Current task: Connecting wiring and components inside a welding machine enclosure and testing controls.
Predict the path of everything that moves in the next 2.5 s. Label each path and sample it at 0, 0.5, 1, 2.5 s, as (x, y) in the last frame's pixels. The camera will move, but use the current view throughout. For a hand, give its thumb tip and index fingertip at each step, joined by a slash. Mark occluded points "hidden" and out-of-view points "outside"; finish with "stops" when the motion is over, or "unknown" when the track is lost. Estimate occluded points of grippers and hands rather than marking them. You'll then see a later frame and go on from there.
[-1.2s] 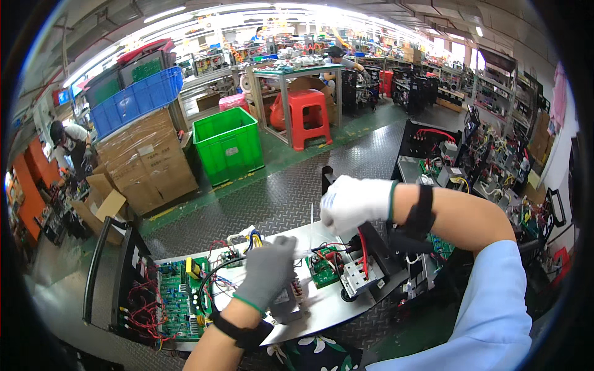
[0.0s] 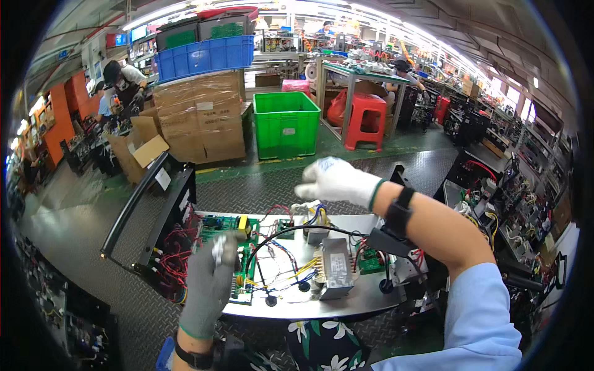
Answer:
bundle of white cable ties: (219, 249) (202, 293) (252, 234) (255, 317)
single white cable tie: (304, 193) (296, 178) hidden hidden
left hand: (237, 244)/(246, 242) (209, 284)/(216, 276) (251, 239)/(248, 226) (283, 305)/(275, 280)
right hand: (300, 198)/(312, 188) (290, 176)/(294, 160) (255, 238)/(234, 199) (264, 258)/(282, 261)

